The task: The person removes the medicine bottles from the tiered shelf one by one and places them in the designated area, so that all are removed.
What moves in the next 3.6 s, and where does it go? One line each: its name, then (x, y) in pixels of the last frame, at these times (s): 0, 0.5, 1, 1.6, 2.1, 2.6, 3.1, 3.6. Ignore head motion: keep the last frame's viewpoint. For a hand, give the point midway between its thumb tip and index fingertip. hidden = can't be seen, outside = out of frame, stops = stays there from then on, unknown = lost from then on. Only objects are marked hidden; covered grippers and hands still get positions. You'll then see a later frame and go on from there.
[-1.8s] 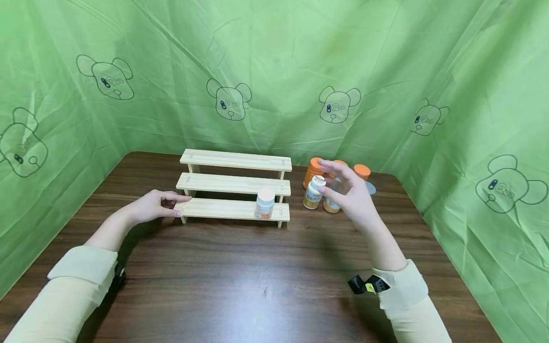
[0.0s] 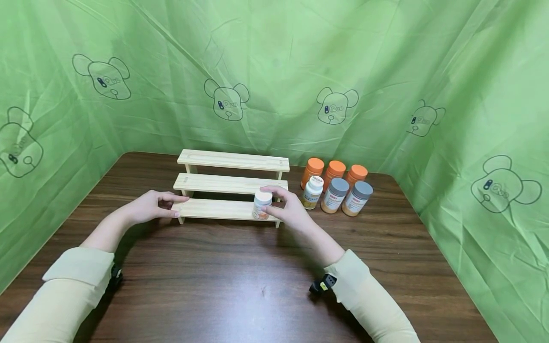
small white medicine bottle with a pale blue and orange label: (262, 204) (262, 204) (271, 202) (291, 199) (307, 202) (315, 210) (314, 216) (312, 219)
right hand: (260, 199) (260, 198) (269, 195) (291, 193) (308, 197) (317, 205) (314, 212) (313, 213)

